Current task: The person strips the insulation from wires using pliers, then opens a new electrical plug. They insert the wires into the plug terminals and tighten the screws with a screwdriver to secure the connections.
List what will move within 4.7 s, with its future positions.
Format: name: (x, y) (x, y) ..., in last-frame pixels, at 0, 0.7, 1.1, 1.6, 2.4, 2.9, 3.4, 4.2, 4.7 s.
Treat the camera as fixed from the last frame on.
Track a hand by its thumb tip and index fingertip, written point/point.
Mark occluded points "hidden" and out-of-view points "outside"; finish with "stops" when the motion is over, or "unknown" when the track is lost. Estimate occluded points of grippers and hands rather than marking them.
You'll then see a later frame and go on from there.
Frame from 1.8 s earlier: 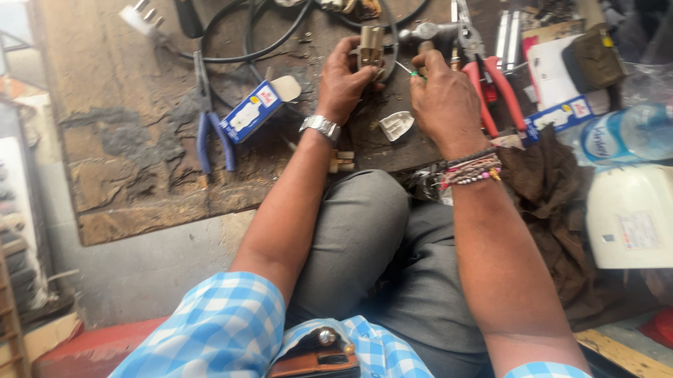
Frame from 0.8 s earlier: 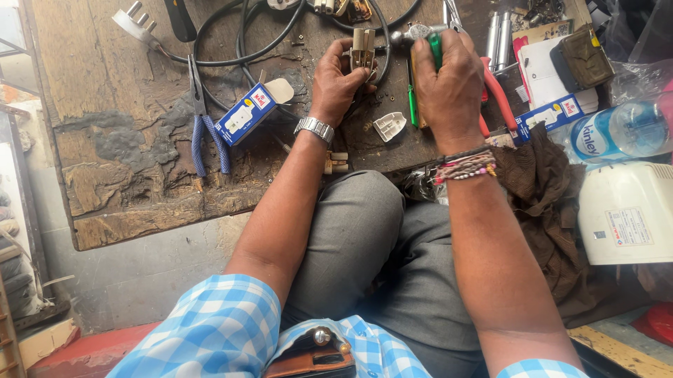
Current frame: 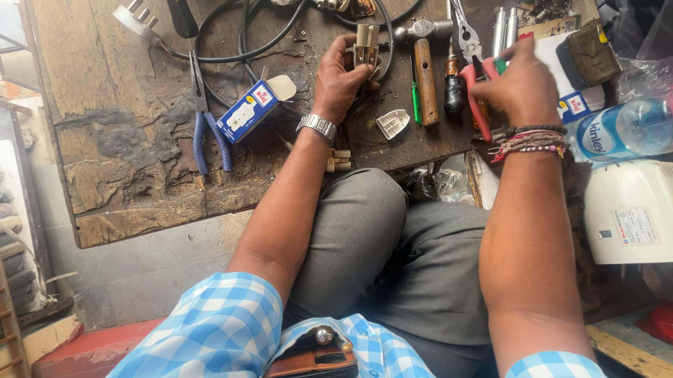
green-handled screwdriver: (501, 65) (526, 46) (503, 76) (514, 89) (497, 80) (523, 105) (438, 119) (421, 128) (404, 125)
red-handled pliers: (478, 65) (511, 26) stops
red and yellow screwdriver: hidden (485, 73) (485, 73) (484, 92) (491, 97) (532, 162) (442, 143) (431, 164) (421, 164)
right hand: (473, 91)/(513, 56) (520, 50)/(524, 50) (483, 91)/(502, 97) (488, 108)/(513, 110) (481, 104)/(509, 86) (515, 125)/(525, 111) (423, 131)/(436, 127) (411, 132)/(420, 143) (401, 129)/(411, 143)

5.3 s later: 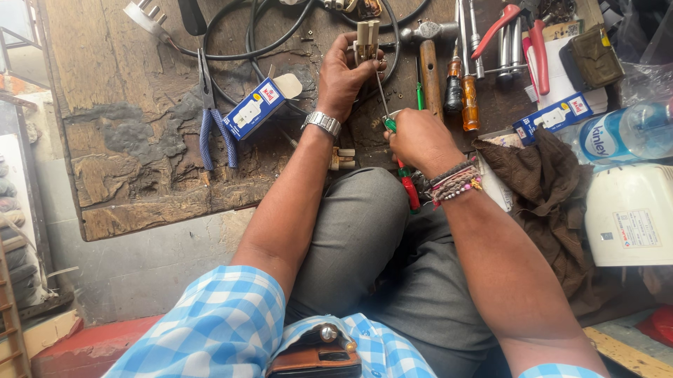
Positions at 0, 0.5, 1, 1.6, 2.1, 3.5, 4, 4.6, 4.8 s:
green-handled screwdriver: (390, 124) (387, 123) (386, 121) (425, 66) (396, 64) (388, 57) stops
left hand: (374, 60)/(366, 36) (376, 60)/(363, 42) (379, 56)/(369, 51) stops
right hand: (385, 133)/(396, 141) (381, 131)/(396, 131) (379, 133)/(395, 130) (407, 77)/(425, 76) (395, 69)/(401, 57) (389, 63)/(393, 49) (387, 65)/(394, 49) (389, 69)/(388, 50) (391, 69)/(388, 51)

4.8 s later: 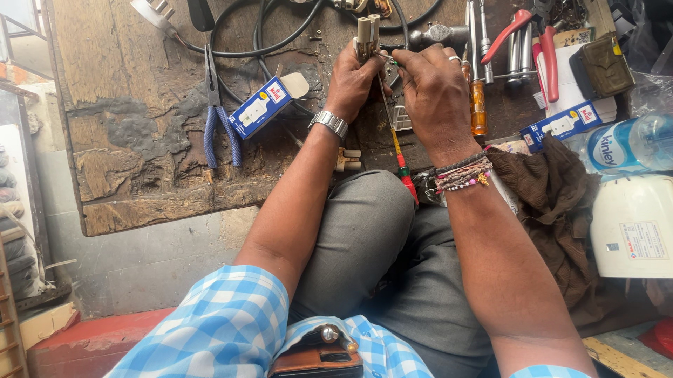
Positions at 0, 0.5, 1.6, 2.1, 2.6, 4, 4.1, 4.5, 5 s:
right hand: (400, 71)/(398, 53) (401, 69)/(394, 50) (393, 69)/(401, 63) (402, 68)/(412, 54) (399, 61)/(407, 62) (399, 58)/(410, 59) (399, 60)/(410, 57) (387, 65)/(397, 57) (395, 61)/(399, 57)

